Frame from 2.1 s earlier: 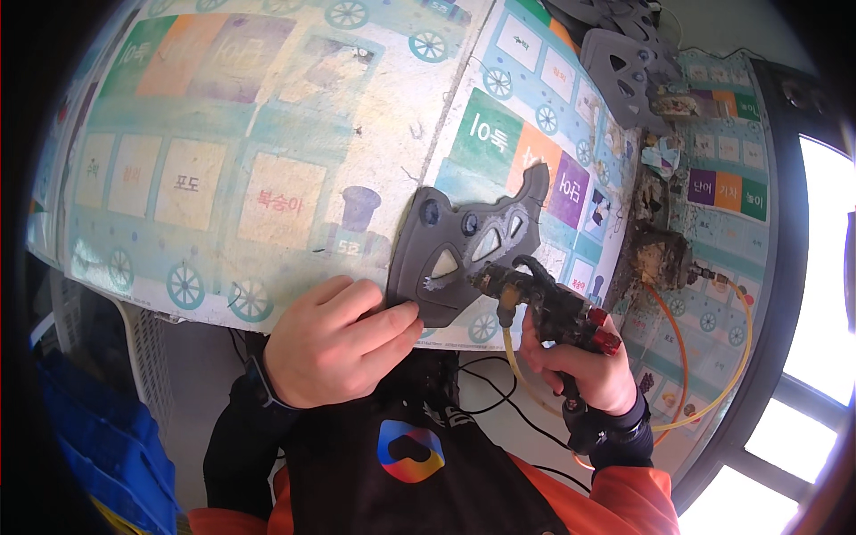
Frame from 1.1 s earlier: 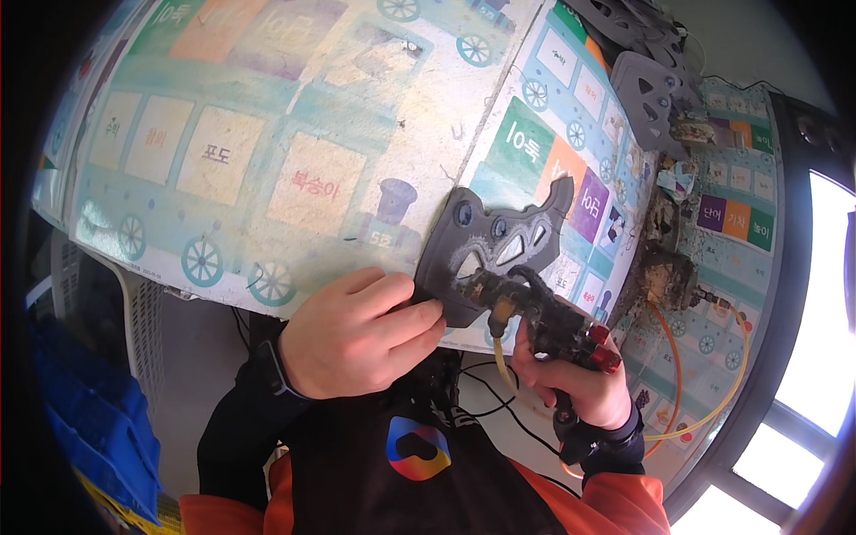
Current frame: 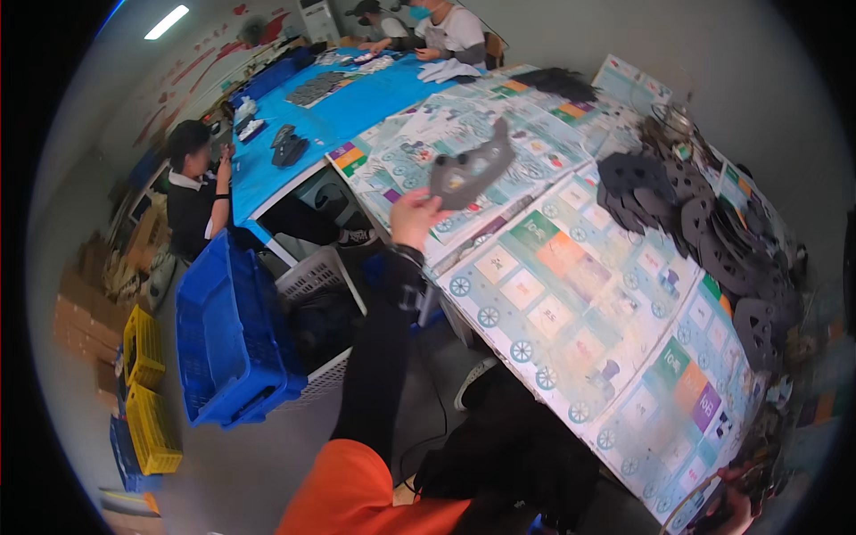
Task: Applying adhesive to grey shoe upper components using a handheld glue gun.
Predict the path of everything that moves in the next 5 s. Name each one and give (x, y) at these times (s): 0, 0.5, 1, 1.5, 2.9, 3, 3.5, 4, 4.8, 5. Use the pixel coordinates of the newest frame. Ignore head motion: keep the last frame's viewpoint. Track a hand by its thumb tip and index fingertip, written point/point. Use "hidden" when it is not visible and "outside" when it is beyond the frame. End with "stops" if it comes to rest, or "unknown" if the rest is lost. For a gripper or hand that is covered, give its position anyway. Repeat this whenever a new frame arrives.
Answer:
black glue gun with red knobs: (752, 476) (751, 465) (749, 472) (746, 485) (677, 482) (683, 474) (683, 466) (659, 472) (667, 470) (676, 468)
grey shoe upper piece: (473, 171) (471, 217) stops
left hand: (441, 200)/(438, 192) (422, 200)/(416, 211) (443, 205)/(424, 206) (392, 211)/(384, 207) (597, 439)/(625, 423) (603, 443)/(622, 434) (589, 449)/(599, 446) stops
right hand: (734, 490)/(745, 477) (726, 490)/(736, 478) (727, 498)/(739, 474) (730, 502)/(740, 475) (663, 510)/(664, 476) (667, 501)/(667, 470) (668, 490)/(664, 463) (646, 489)/(643, 472) (647, 487)/(650, 470) (655, 486)/(659, 470)

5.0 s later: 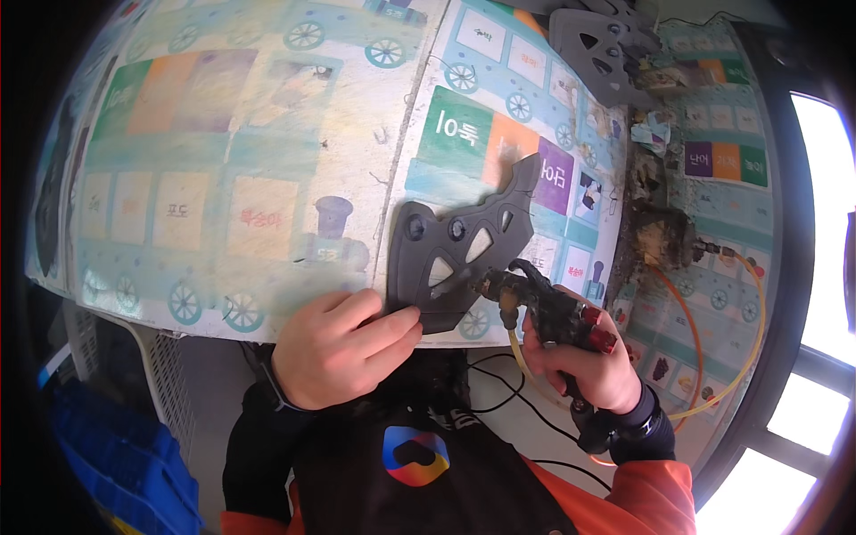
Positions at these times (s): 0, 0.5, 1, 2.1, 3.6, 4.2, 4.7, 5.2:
black glue gun with red knobs: (556, 313) (582, 289) (597, 265) (580, 271) (532, 323) (658, 303) (661, 299) (670, 327)
grey shoe upper piece: (461, 253) (461, 253) (460, 254) (461, 254) (465, 252) (220, 74) hidden hidden
left hand: (387, 342)/(408, 330) (392, 339)/(403, 332) (389, 339)/(407, 330) (393, 339)/(402, 331) (394, 344)/(414, 330) (101, 267)/(88, 232) unknown
right hand: (538, 356)/(529, 324) (561, 335)/(553, 300) (582, 305)/(570, 282) (562, 315)/(550, 291) (516, 367)/(499, 330) (651, 325)/(651, 309) (650, 330)/(646, 303) (657, 366)/(646, 322)

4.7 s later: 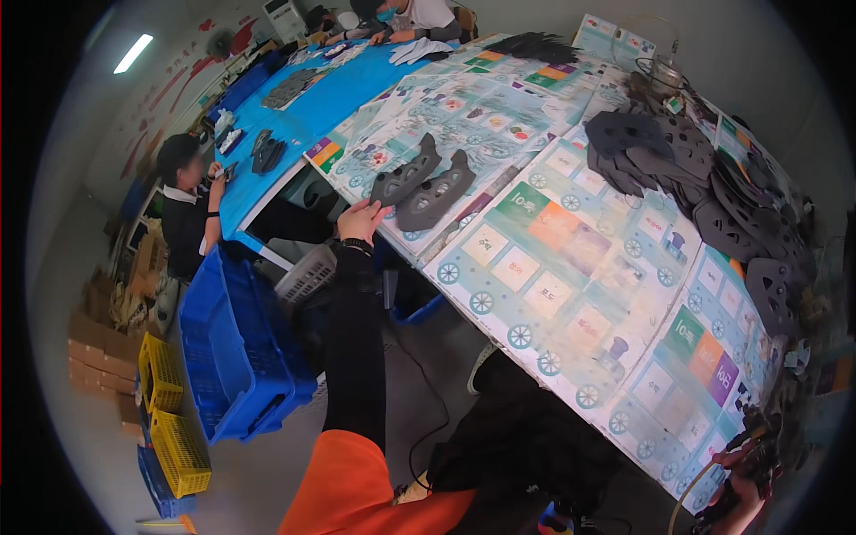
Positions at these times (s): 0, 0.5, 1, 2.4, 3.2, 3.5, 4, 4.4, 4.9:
black glue gun with red knobs: (756, 452) (756, 474) (753, 492) (670, 437) (691, 433) (701, 430) (717, 417) (723, 405) (713, 417)
grey shoe upper piece: hidden hidden (730, 230) (652, 387) stops
left hand: (376, 203)/(369, 200) (671, 202)/(655, 181) (710, 212)/(696, 201) (598, 421)/(608, 418) stops
right hand: (742, 474)/(746, 457) (737, 501)/(742, 469) (731, 516)/(743, 484) (652, 458)/(651, 443) (668, 456)/(671, 438) (678, 455)/(682, 436) (699, 440)/(698, 430) (705, 428)/(703, 418) (691, 441)/(693, 426)

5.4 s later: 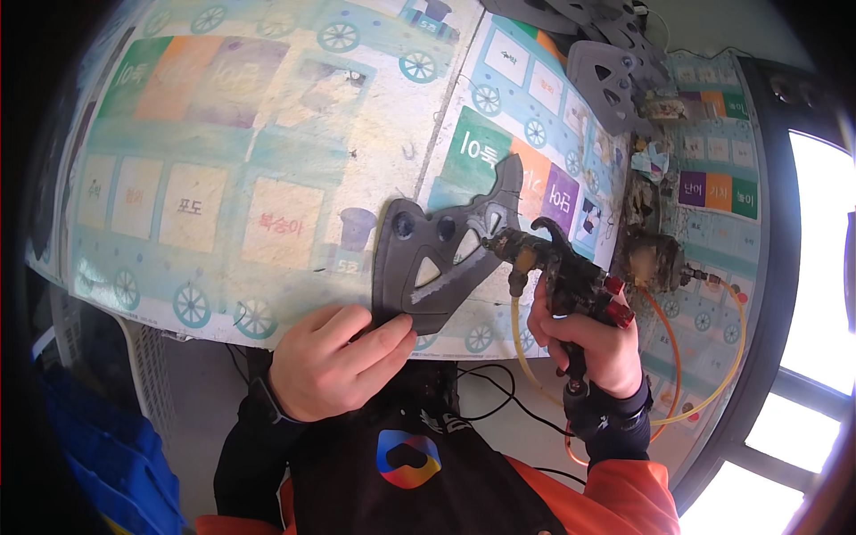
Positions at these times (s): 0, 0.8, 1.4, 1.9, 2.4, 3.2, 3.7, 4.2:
black glue gun with red knobs: (571, 278) (544, 308) (525, 318) (647, 299) (662, 300) (668, 337) hidden hidden
right hand: (548, 326)/(540, 291) (523, 357)/(515, 323) (502, 360)/(488, 322) (627, 355)/(615, 318) (643, 319)/(651, 310) (651, 379)/(640, 332) (643, 304)/(636, 276) (630, 260)/(619, 220)

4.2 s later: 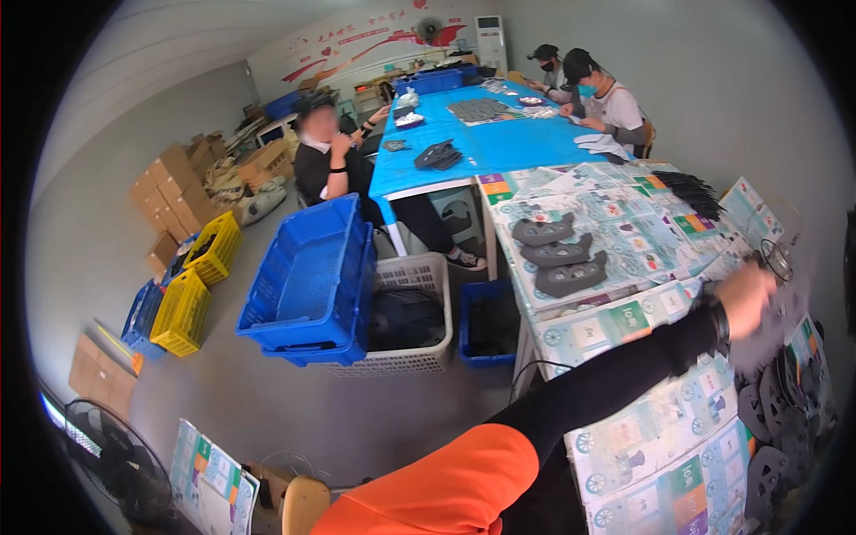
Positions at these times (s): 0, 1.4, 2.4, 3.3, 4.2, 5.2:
grey shoe upper piece: (765, 328) (655, 493) (655, 493) (652, 508) (647, 509) (646, 510)
right hand: outside/(715, 530) outside outside outside outside outside

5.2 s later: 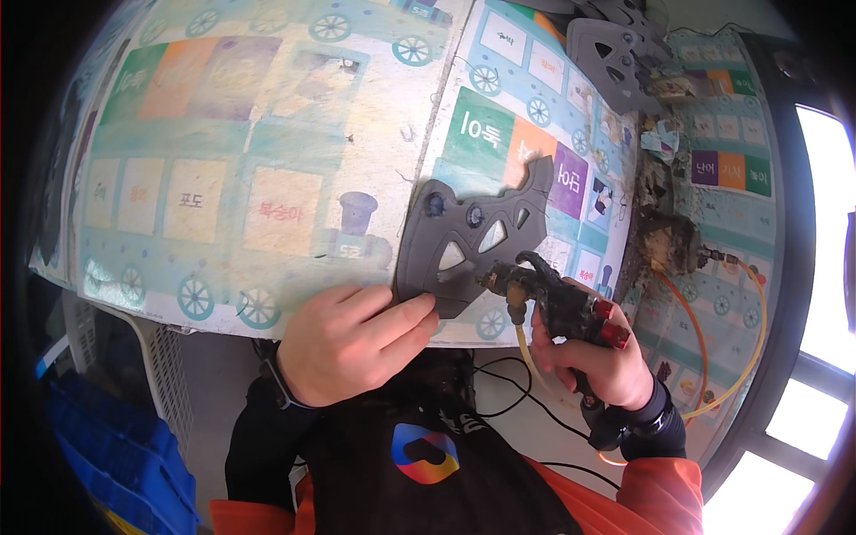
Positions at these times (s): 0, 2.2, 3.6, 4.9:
black glue gun with red knobs: (567, 306) (594, 268) (570, 280) (681, 269)
right hand: (549, 353)/(537, 320) (580, 317)/(568, 287) (549, 335)/(538, 298) (672, 303)/(675, 297)

